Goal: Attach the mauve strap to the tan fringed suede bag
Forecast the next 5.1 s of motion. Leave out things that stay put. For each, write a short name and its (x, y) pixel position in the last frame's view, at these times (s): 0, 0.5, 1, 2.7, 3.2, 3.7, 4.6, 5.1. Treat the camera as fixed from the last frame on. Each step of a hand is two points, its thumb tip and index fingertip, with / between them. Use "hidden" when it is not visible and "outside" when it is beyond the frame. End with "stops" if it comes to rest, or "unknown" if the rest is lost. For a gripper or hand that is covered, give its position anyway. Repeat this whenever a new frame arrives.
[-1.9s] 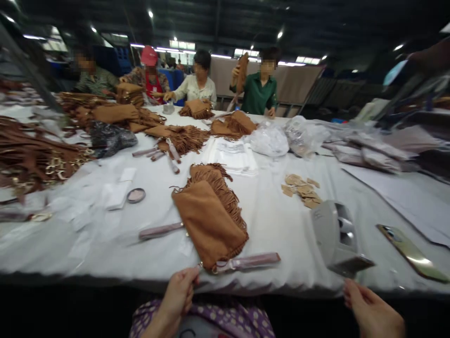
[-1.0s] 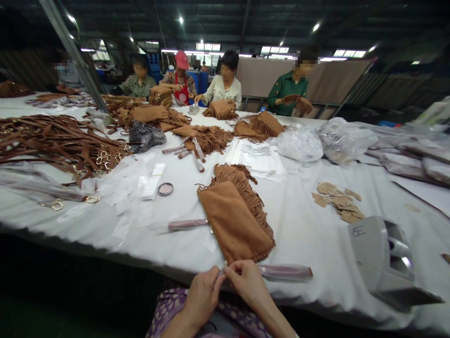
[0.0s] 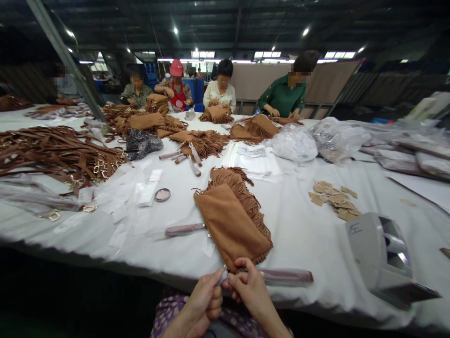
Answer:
tan fringed suede bag: (232, 226) (231, 225) (233, 225) (236, 226) (233, 225) (205, 135) (203, 142) (203, 142)
tan fringed suede bag: (229, 177) (229, 177) (229, 177) (229, 177) (229, 177) (229, 177) (238, 200) (237, 199)
left hand: (222, 267)/(225, 284) (216, 265)/(221, 281) (229, 273)/(227, 289) (234, 243)/(227, 242) (229, 230)/(223, 206) (205, 157)/(203, 159) (212, 216)/(212, 220) (222, 205)/(220, 211)
right hand: (228, 272)/(236, 265) (230, 268)/(234, 270) (230, 271)/(231, 254) (313, 250)/(310, 245) unknown

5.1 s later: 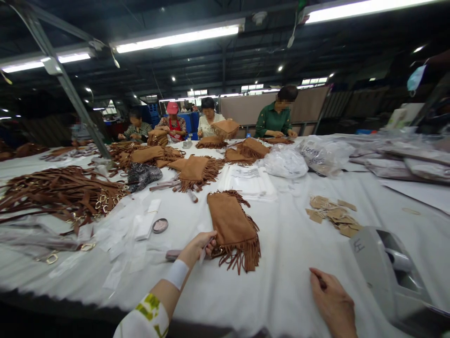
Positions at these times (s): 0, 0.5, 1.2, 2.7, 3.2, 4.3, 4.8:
tan fringed suede bag: (232, 223) (239, 217) (231, 228) (226, 237) stops
mauve strap with metal clasp: (174, 254) (214, 246) (232, 300) (196, 322) (196, 316) (190, 329) (191, 330)
left hand: (217, 231)/(215, 238) (228, 211)/(223, 216) (221, 245)/(217, 250) (208, 287)/(212, 309) (214, 274)/(214, 292) (207, 286)/(209, 300) (207, 286)/(212, 303)
right hand: (313, 276)/(310, 270) (285, 267)/(285, 262) (230, 269)/(226, 283) (213, 270)/(215, 282) (217, 264)/(214, 278) (215, 267)/(219, 281) (205, 277)/(214, 292)

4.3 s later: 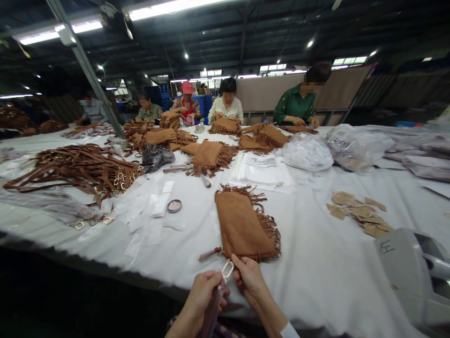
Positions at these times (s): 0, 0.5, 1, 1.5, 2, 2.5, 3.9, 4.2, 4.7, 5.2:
mauve strap with metal clasp: (214, 307) (216, 309) (218, 300) (224, 275) (214, 295) (213, 315) (203, 322) (200, 322) (200, 318) (201, 317)
left hand: (224, 268)/(224, 281) (224, 268)/(227, 284) (223, 269)/(227, 285) (226, 284)/(231, 273) (219, 295)/(217, 274) (227, 271)/(229, 287) (223, 275)/(221, 286) (220, 271)/(223, 283) (223, 277)/(222, 283) (223, 268)/(221, 277)
right hand: (231, 251)/(234, 265) (221, 259)/(229, 274) (223, 261)/(227, 271) (227, 261)/(227, 271) (224, 256)/(226, 270) (225, 255)/(226, 273) unknown

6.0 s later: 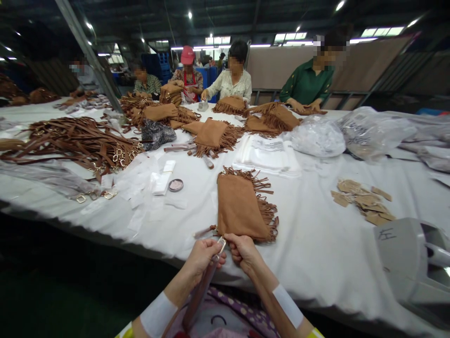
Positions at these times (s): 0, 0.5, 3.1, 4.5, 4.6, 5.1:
tan fringed suede bag: (243, 206) (243, 207) (240, 215) (243, 209) stops
mauve strap with metal clasp: (205, 284) (205, 287) (211, 276) (214, 264) stops
left hand: (226, 240)/(222, 248) (220, 240)/(218, 245) (224, 262)/(219, 273) (220, 257)/(224, 266) (220, 257)/(224, 266) (222, 252)/(222, 266)
right hand: (225, 233)/(233, 243) (219, 236)/(226, 248) outside (221, 251)/(227, 267) stops

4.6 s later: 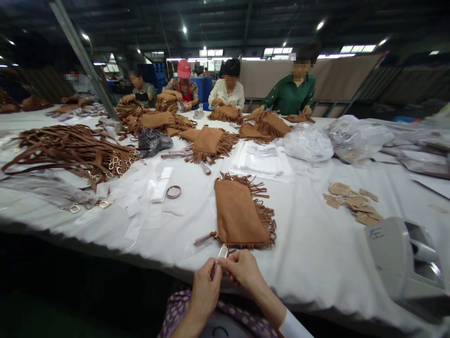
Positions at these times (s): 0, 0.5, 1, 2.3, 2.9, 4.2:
tan fringed suede bag: (241, 213) (241, 214) (242, 214) (242, 214) (244, 213) (246, 222)
mauve strap with metal clasp: (214, 269) (218, 271) (213, 295) (221, 298) (225, 299) (291, 288)
left hand: (220, 263)/(224, 272) (222, 257)/(222, 272) (222, 256)/(222, 264) (236, 260)/(221, 248) (239, 257)/(233, 260) (235, 273)/(225, 275)
right hand: (221, 257)/(225, 272) (219, 256)/(227, 269) (226, 268)/(222, 268) (229, 249)/(229, 256) (234, 239)/(232, 250) (235, 245)/(233, 254)

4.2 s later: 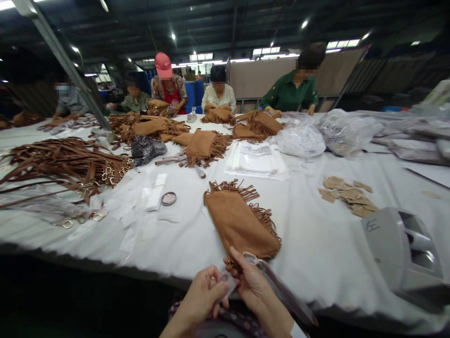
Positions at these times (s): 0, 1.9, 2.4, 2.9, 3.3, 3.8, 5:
mauve strap with metal clasp: (285, 291) (292, 271) stops
right hand: (230, 249)/(229, 258) (230, 264)/(240, 280) unknown

